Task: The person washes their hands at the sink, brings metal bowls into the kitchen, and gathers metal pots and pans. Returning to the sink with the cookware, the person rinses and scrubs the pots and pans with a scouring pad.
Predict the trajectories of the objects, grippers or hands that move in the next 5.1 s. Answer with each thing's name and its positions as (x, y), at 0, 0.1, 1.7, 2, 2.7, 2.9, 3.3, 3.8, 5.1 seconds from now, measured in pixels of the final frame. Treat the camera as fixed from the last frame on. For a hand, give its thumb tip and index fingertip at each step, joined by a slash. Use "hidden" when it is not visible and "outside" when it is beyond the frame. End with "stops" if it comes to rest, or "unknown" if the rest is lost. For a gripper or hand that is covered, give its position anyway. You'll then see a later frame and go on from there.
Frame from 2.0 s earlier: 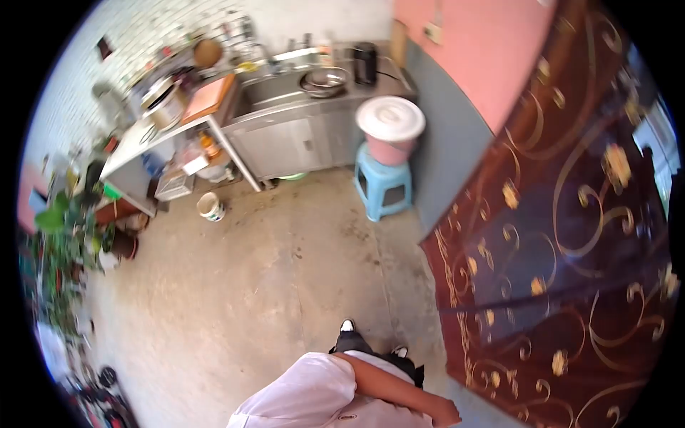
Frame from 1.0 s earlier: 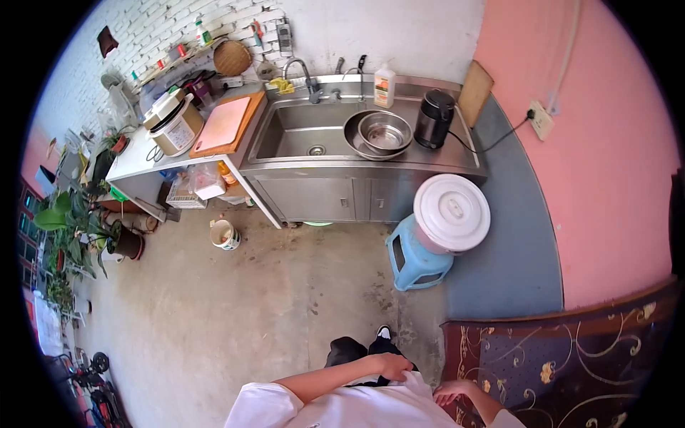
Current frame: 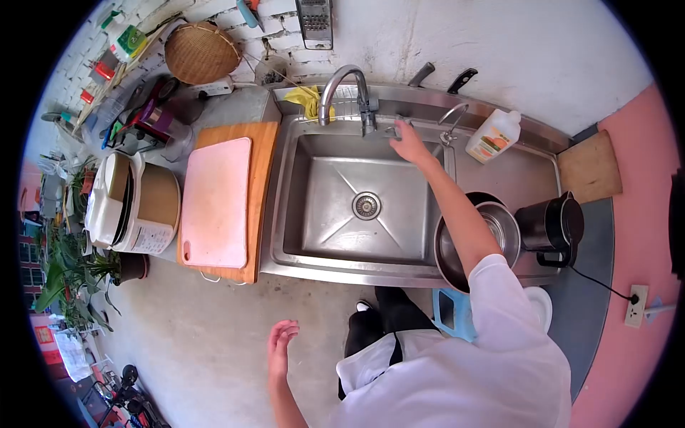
left hand: (285, 331)/(290, 322) (296, 285)/(303, 280) (331, 167)/(337, 170) (329, 159)/(335, 164) (336, 149)/(340, 156) (334, 157)/(341, 160) (324, 186)/(317, 181) (338, 188)/(333, 182) (443, 225)/(429, 217)
right hand: (392, 140)/(396, 123) (390, 140)/(391, 127) (330, 153)/(322, 158) (322, 161)/(324, 161) (338, 159)/(346, 152) (385, 143)/(403, 131) (379, 147)/(382, 138) (395, 135)/(401, 129) (480, 312)/(483, 307)

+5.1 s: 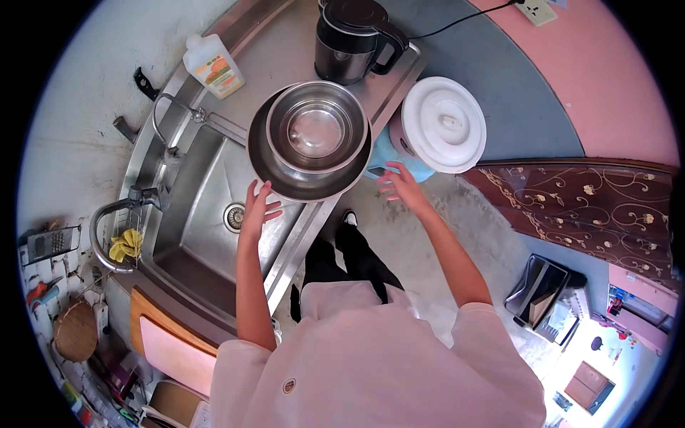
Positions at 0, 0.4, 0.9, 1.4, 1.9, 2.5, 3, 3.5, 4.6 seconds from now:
large steel basin: (308, 146) (311, 148) (445, 194) (539, 232) (567, 235) (592, 171) (585, 108) (578, 68) (532, 6)
small steel bowl: (317, 127) (318, 129) (449, 183) (543, 225) (570, 233) (595, 168) (587, 105) (583, 65) outside
brown floral door curtain: (583, 214) (583, 214) (583, 214) (583, 214) (610, 210) (639, 226) hidden hidden hidden
left hand: (263, 186)/(258, 186) (281, 191)/(285, 184) (396, 237)/(392, 218) (531, 244)/(531, 235) (562, 232)/(561, 231) (591, 180)/(589, 180) (588, 122)/(585, 119) (582, 76)/(578, 75) (548, 19)/(542, 18)
right hand: (388, 180)/(387, 169) (364, 168)/(360, 158) (484, 243)/(481, 227) (589, 273)/(588, 268) (628, 212)/(626, 206) (643, 234)/(644, 229) (625, 142)/(624, 138) (588, 75)/(584, 72) outside

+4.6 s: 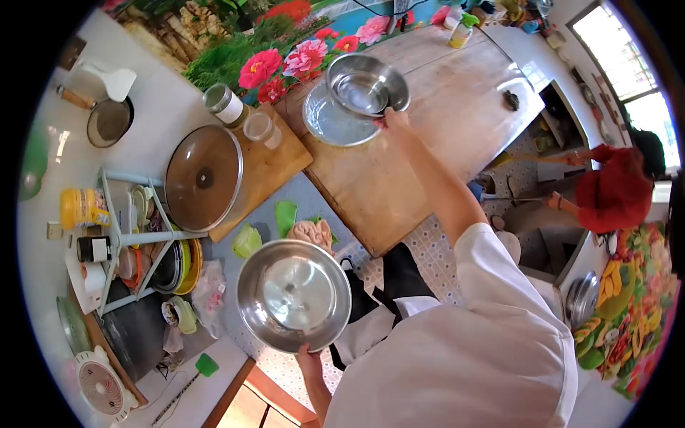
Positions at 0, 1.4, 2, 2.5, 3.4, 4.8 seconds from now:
large steel basin: (293, 296) (286, 314) (255, 338) (242, 324) (439, 295) (540, 425)
small steel bowl: (367, 86) (355, 104) (184, 174) (193, 176) stops
yellow basin with silver interior: (337, 118) (352, 111) (192, 190) (208, 186) stops
left hand: (309, 346)/(302, 334) (311, 355)/(305, 346) (282, 373)/(275, 364) (262, 369)/(254, 356) (361, 327)/(369, 310) (376, 288)/(369, 289)
right hand: (384, 111)/(379, 114) (389, 130)/(390, 124) (218, 173)/(221, 168) (226, 185)/(233, 181) (475, 334)/(481, 318) (522, 427)/outside

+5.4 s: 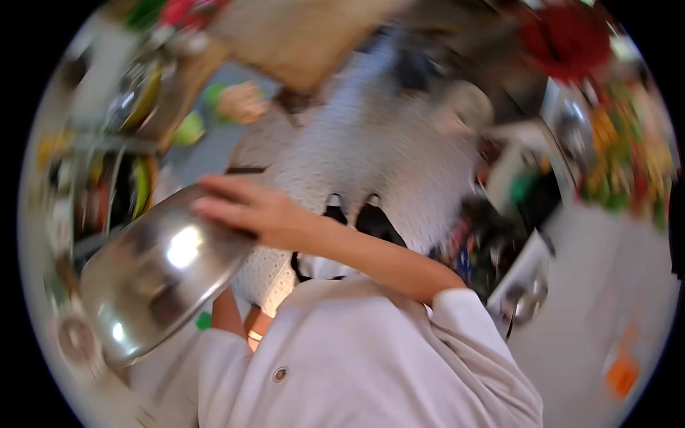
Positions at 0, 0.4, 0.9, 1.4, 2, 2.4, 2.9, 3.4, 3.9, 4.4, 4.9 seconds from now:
large steel basin: (166, 273) (225, 162) (318, 39) (315, 42) (314, 44) (314, 44) (314, 44) (314, 44) (323, 36) (394, 29) (366, 43)
left hand: (228, 245)/(220, 239) (257, 298)/(242, 298) (267, 318)/(256, 322) (293, 324)/(281, 328) (278, 320)/(275, 320) (256, 294)/(255, 293) (272, 274)/(269, 274) (272, 258)/(267, 262) (262, 221)/(265, 226) (266, 218)/(268, 220) (291, 280)/(290, 281)
right hand: (233, 227)/(201, 210) (296, 173)/(295, 158) (346, 57)/(341, 59) (340, 56)/(336, 57) (378, 171)/(381, 169) (415, 234)/(419, 235) (430, 223)/(435, 214) (365, 85)/(371, 82) (349, 59)/(349, 55) (408, 72)/(407, 68) (394, 96)/(387, 90)

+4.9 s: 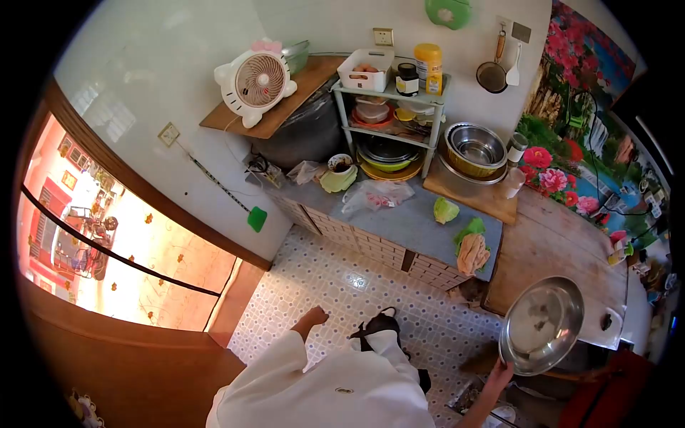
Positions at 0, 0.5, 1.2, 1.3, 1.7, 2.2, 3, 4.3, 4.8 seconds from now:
large steel basin: (542, 325) (509, 282) (487, 309) (485, 333) (465, 413) outside outside hidden hidden
left hand: (327, 317)/(322, 314) (312, 298)/(309, 296) (338, 259)/(333, 260) (354, 262)/(350, 262) (419, 297)/(415, 294) (417, 309)/(413, 304) (425, 372)/(420, 369) (511, 424)/(506, 425) outside
right hand: (509, 361)/(511, 354) (481, 329)/(491, 321) (453, 346)/(464, 343) (452, 364)/(464, 365) (427, 423)/(428, 426) outside outside unknown

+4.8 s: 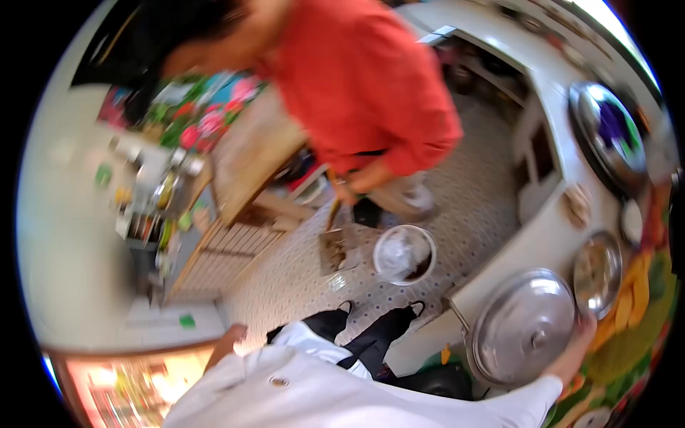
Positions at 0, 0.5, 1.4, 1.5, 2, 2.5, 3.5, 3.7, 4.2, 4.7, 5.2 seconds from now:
left hand: (244, 325)/(246, 329) (225, 332)/(228, 333) (87, 301)/(84, 296) (88, 295)/(85, 291) (90, 275)/(90, 272) (94, 272)/(94, 269) (147, 285)/(148, 284) (145, 270)/(145, 268) (147, 254)/(148, 250) (158, 244)/(162, 243) (161, 251)/(164, 250)
right hand: (588, 305)/(587, 301) (420, 298)/(417, 298) (78, 278)/(75, 279) (79, 276)/(76, 277) (80, 268)/(76, 266) (153, 235)/(157, 234) (162, 230)/(167, 228) (160, 228)/(164, 230) (156, 229)/(158, 229) (162, 229)/(165, 230) (161, 233)/(162, 234)

